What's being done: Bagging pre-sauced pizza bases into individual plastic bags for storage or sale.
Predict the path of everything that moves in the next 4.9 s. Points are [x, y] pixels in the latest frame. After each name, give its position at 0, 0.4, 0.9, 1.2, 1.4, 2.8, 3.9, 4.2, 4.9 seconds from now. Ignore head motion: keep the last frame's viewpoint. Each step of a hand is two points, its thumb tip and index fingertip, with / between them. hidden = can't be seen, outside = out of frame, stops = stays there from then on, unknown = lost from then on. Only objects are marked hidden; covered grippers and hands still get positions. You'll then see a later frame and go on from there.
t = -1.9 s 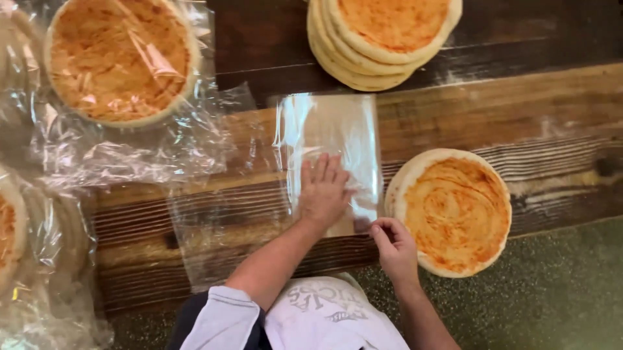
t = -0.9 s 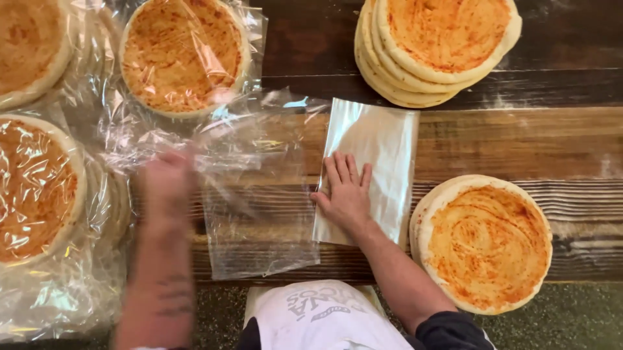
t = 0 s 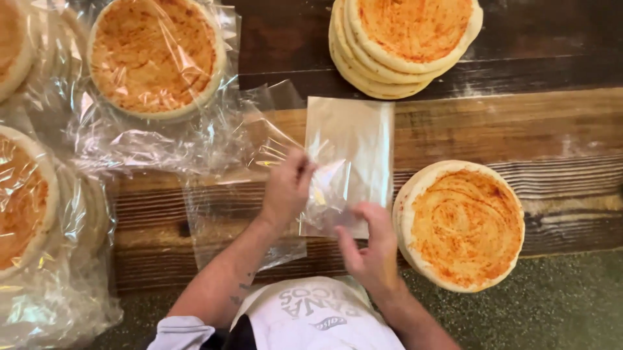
sauced pizza base: [464, 227] [464, 227] [464, 227] [465, 227] [477, 226] [317, 214] [150, 52] stops
clear plastic bag: [292, 175] [305, 165] [300, 159] [309, 147] [305, 151] [312, 207] [150, 78] stops
left hand: [317, 165]/[310, 168] [259, 213]/[263, 205] [251, 194]/[253, 187] [289, 195]/[297, 185] [299, 198]/[301, 202] [250, 276]/[249, 278] [158, 141]/[141, 112] [184, 114]/[158, 83] [371, 189]/[360, 176]
right hand: [337, 225]/[349, 206] [357, 214]/[360, 218] [363, 223]/[377, 180] [482, 199]/[507, 183] [512, 202]/[522, 190] [387, 271]/[385, 259] [237, 177]/[231, 151] [326, 216]/[330, 198] [405, 218]/[404, 215]

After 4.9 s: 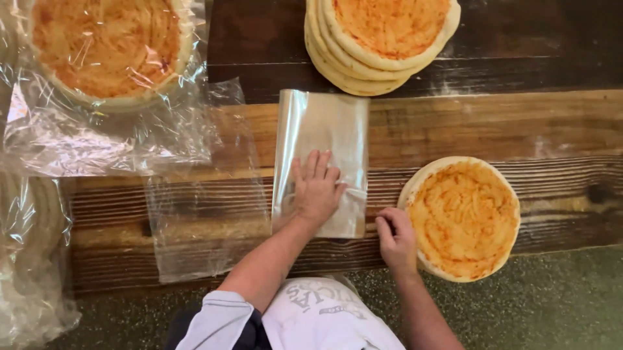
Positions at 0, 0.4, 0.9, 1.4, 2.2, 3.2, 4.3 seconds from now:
sauced pizza base: [462, 220] [462, 220] [462, 220] [462, 220] [462, 220] [462, 220] [385, 240]
clear plastic bag: [321, 163] [321, 166] [253, 167] [169, 122] [277, 171] [291, 155] [289, 130]
left hand: [346, 188]/[336, 175] [339, 179]/[333, 174] [230, 161]/[216, 152] [27, 94]/[31, 94] [314, 160]/[308, 166] [230, 170]/[234, 162] [299, 152]/[304, 150]
right hand: [378, 218]/[378, 215] [351, 206]/[356, 196] [223, 233]/[217, 195] [290, 176]/[306, 143] [348, 184]/[351, 198] [354, 203]/[364, 204] [435, 227]/[437, 214]

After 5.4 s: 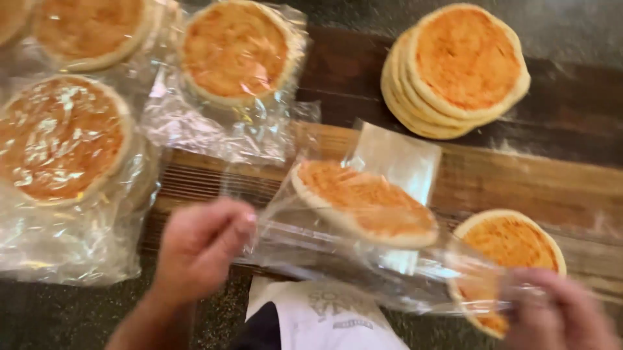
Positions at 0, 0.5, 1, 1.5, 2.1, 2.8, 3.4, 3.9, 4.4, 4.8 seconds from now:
sauced pizza base: [364, 202] outside [225, 46] stops
clear plastic bag: [365, 233] outside [223, 72] stops
clear plastic bag: hidden hidden hidden [384, 192] [387, 194] [296, 165] [327, 175] [340, 188] [314, 172] [344, 180]
left hand: [253, 218]/[255, 240] outside [242, 119]/[237, 86] [345, 188]/[345, 168] [389, 204]/[392, 203] [260, 149]/[257, 154] [396, 209]/[383, 203] [387, 175]/[380, 181] [333, 200]/[334, 200] [316, 196]/[319, 190]
right hand: [513, 289]/[506, 276] [456, 0]/outside [287, 176]/[292, 156] [387, 225]/[387, 222] [410, 239]/[421, 218] [328, 201]/[347, 169] [402, 201]/[397, 201] [397, 232]/[413, 224] [396, 230]/[406, 224] [395, 212]/[399, 208]

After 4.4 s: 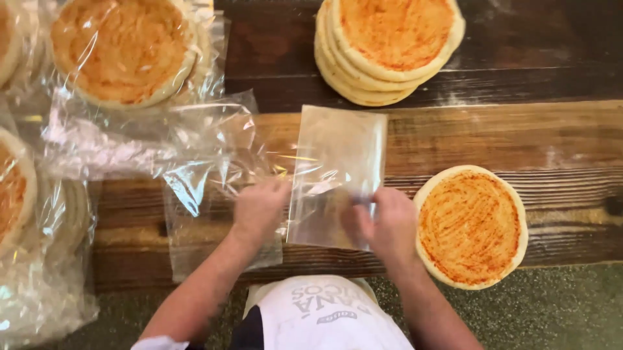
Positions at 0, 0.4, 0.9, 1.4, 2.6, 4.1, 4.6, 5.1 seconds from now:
sauced pizza base: [469, 227] [469, 227] [469, 227] [467, 236] [350, 235] [117, 26] stops
clear plastic bag: [263, 165] [299, 167] [340, 163] [341, 160] [344, 168] [126, 65] stops
left hand: [285, 194]/[286, 194] [269, 191]/[271, 185] [296, 195]/[302, 187] [313, 200]/[314, 203] [285, 234]/[282, 232] [193, 188]/[174, 163] [315, 198]/[310, 174] [360, 192]/[355, 186]
right hand: [355, 211]/[363, 204] [353, 191]/[356, 187] [370, 201]/[377, 189] [495, 206]/[516, 198] [411, 225]/[410, 225] [304, 182]/[313, 164] [349, 219]/[361, 192] [395, 218]/[399, 204]

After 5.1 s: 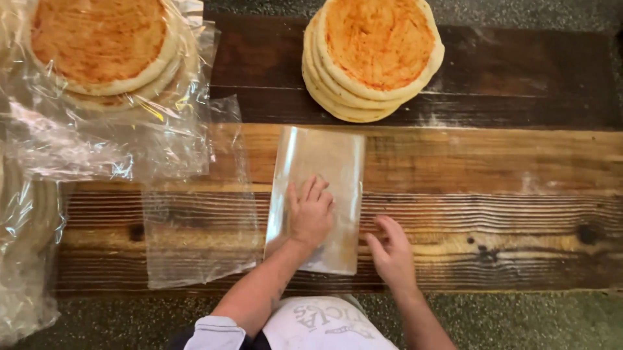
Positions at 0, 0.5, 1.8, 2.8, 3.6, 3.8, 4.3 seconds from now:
clear plastic bag: [314, 199] [315, 198] [266, 226] [138, 154] [263, 206] [260, 201] [269, 166]
wrinkled clear plastic bag: [200, 204] [200, 204] [449, 155] [466, 178] stops
left hand: [335, 208]/[331, 202] [297, 186]/[302, 186] [231, 228]/[238, 227] [231, 165]/[225, 166] [326, 214]/[326, 202] [268, 178]/[268, 174] [213, 190]/[216, 168]
right hand: [368, 236]/[373, 221] [300, 231]/[311, 191] [525, 139]/[525, 144] [295, 224]/[300, 185] [319, 211]/[334, 194] [326, 202]/[333, 206] [326, 214]/[333, 207]

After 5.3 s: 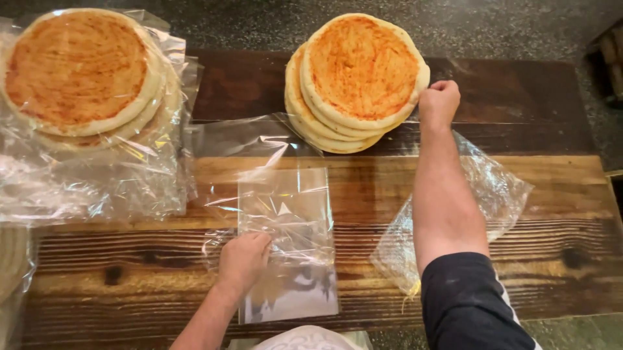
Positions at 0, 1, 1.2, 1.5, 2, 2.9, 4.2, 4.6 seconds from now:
sauced pizza base: [363, 71] [297, 302] [278, 282] [283, 279] [277, 271] outside [95, 267] [95, 267]
clear plastic bag: [263, 190] [256, 177] [260, 171] [264, 176] [279, 270] [44, 285] [98, 284] [98, 284]
clear plastic bag: hidden hidden hidden hidden hidden hidden [290, 240] [214, 263]
left hand: [270, 246]/[267, 247] [273, 223]/[276, 225] [263, 246]/[264, 244] [212, 254]/[208, 252] outside outside [295, 243]/[296, 241] [186, 262]/[191, 260]
right hand: [427, 94]/[433, 89] [349, 287]/[357, 261] [327, 266]/[351, 245] [338, 235]/[338, 235] [375, 328]/[366, 320] outside [313, 267]/[312, 239] [227, 293]/[224, 264]

